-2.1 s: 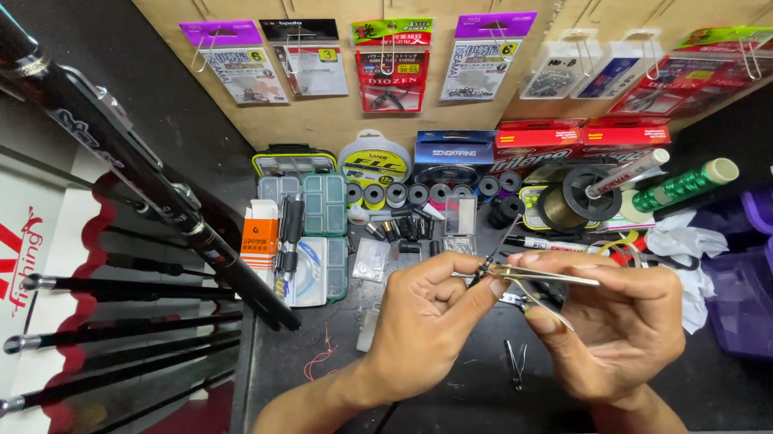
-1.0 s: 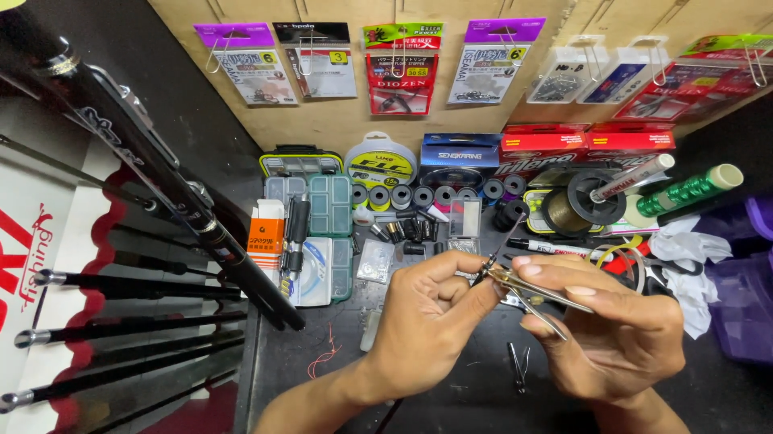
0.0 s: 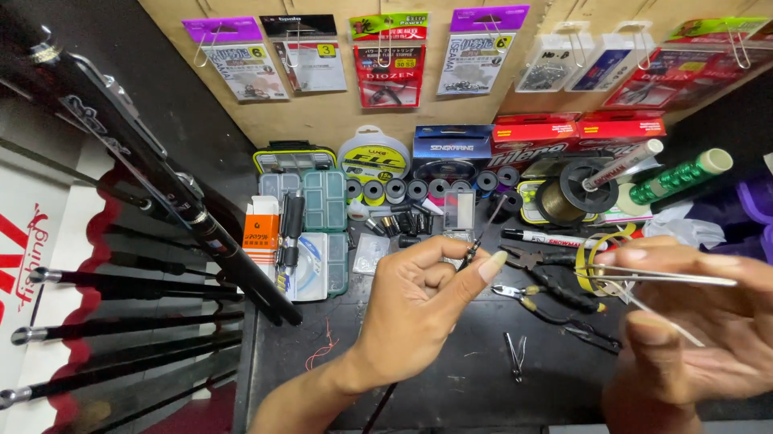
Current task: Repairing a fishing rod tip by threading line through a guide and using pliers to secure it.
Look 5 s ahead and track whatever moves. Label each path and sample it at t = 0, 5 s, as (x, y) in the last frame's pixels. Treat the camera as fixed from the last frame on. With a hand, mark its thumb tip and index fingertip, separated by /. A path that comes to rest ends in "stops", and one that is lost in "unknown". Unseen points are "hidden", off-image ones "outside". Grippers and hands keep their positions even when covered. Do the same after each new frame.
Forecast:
large silver nail clipper: (652, 283) (507, 325)

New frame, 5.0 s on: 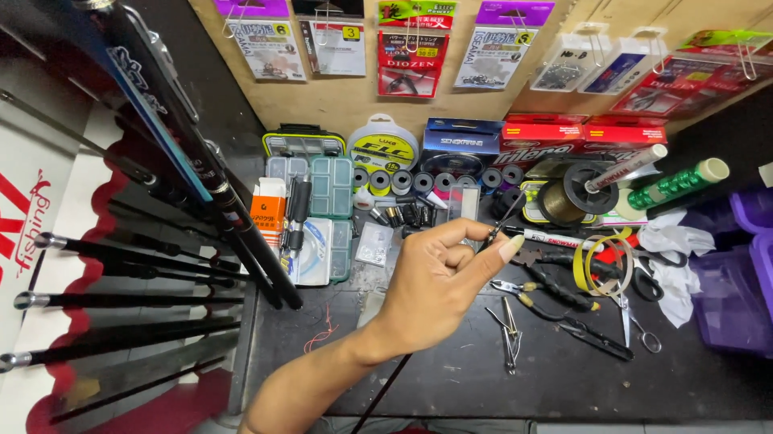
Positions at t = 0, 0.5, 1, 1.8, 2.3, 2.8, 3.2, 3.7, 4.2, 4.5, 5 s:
thin black fishing rod tip section: (490, 239) (490, 238) (495, 239) (472, 229) (468, 237) (478, 236) (480, 236) (485, 236) (489, 245) stops
left hand: (513, 249)/(500, 260) (511, 248)/(496, 258) (516, 252)/(500, 265) (497, 238)/(489, 247) (500, 250)/(484, 245) (489, 254)/(465, 255) (486, 257)/(473, 257) (487, 259)/(478, 260) (496, 269)/(496, 258) (493, 266)/(476, 262) (486, 269)/(485, 268)

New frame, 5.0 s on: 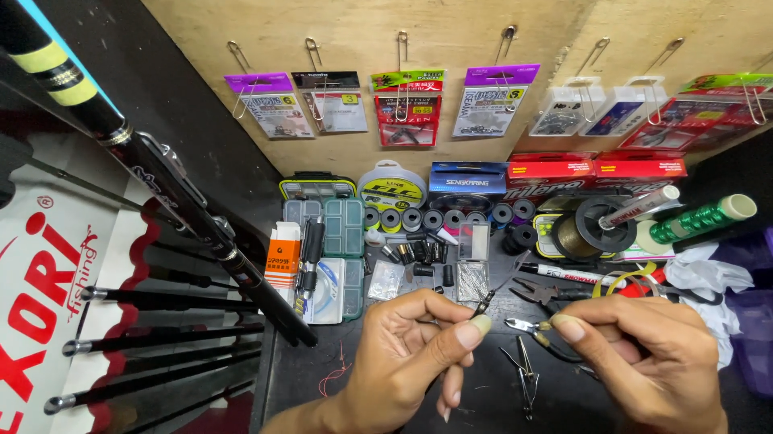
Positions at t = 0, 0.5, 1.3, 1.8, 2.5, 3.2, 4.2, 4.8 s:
thin black fishing rod tip section: (482, 306) (483, 301) (490, 309) (485, 308) (489, 305) (491, 305) (499, 310) (498, 316)
left hand: (474, 331)/(475, 328) (477, 327)/(476, 322) (473, 329)/(497, 327) (480, 333)/(472, 330) (473, 328)/(496, 328) (474, 327)/(500, 330) (483, 330)/(504, 334) (493, 340)/(489, 337)

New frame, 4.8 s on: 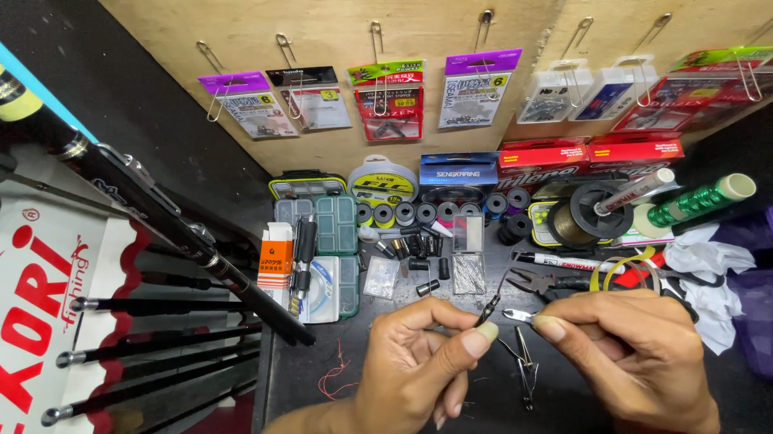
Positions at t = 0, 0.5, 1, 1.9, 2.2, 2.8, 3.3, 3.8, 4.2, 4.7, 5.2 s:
thin black fishing rod tip section: (487, 312) (489, 318) (498, 314) (502, 318) (509, 324) (511, 330) (501, 318) stops
left hand: (482, 337)/(479, 333) (497, 344)/(492, 324) (490, 338)/(490, 337) (495, 341)/(503, 304) (498, 348)/(508, 312) (509, 354)/(509, 318) (486, 343)/(501, 304) (487, 344)/(507, 309) (486, 342)/(506, 308) (499, 350)/(502, 309) (489, 344)/(500, 314)
right hand: (541, 323)/(543, 325) (541, 323)/(542, 320) (540, 325)/(541, 322) (536, 325)/(540, 324) (538, 314)/(542, 317) (541, 335)/(544, 338) (532, 331)/(533, 327) (529, 335)/(531, 327) (521, 336)/(528, 320) stops

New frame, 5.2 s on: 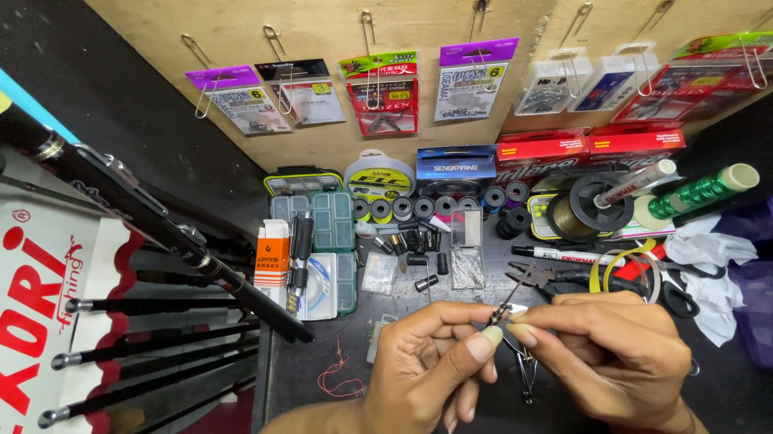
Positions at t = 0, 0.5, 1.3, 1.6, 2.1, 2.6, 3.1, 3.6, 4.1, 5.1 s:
thin black fishing rod tip section: (496, 317) (490, 320) (481, 318) (481, 318) (472, 330) (479, 319) (480, 319) (473, 315) (449, 282) (414, 258)
left hand: (485, 343)/(496, 312) (488, 345)/(494, 315) (488, 335)/(484, 321) (492, 336)/(487, 320) (502, 350)/(494, 317) (494, 334)/(492, 321) (495, 335)/(490, 325) (485, 327)/(487, 323) (463, 296)/(456, 291) (424, 273)/(423, 267)
right hand: (515, 330)/(521, 317) (513, 331)/(517, 317) (502, 333)/(508, 328) (504, 336)/(507, 330) (512, 349)/(516, 335) (505, 336)/(508, 324) (506, 336)/(509, 323) (500, 332)/(503, 321) (509, 268)/(511, 265) (433, 296)/(436, 285)

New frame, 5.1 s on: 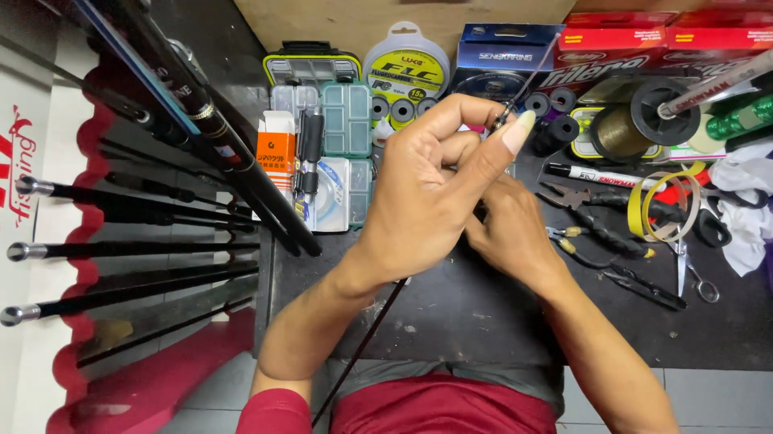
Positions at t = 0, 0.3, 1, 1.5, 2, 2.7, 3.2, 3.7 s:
thin metal needle tool: hidden hidden (494, 248) (499, 316) (501, 338) hidden hidden hidden
right hand: (465, 207)/(468, 196) (482, 204)/(489, 211) (512, 262)/(515, 267) (503, 289)/(499, 295) (500, 359)/(491, 250) (467, 221)/(467, 224) (447, 207)/(458, 207) (449, 204)/(455, 200)

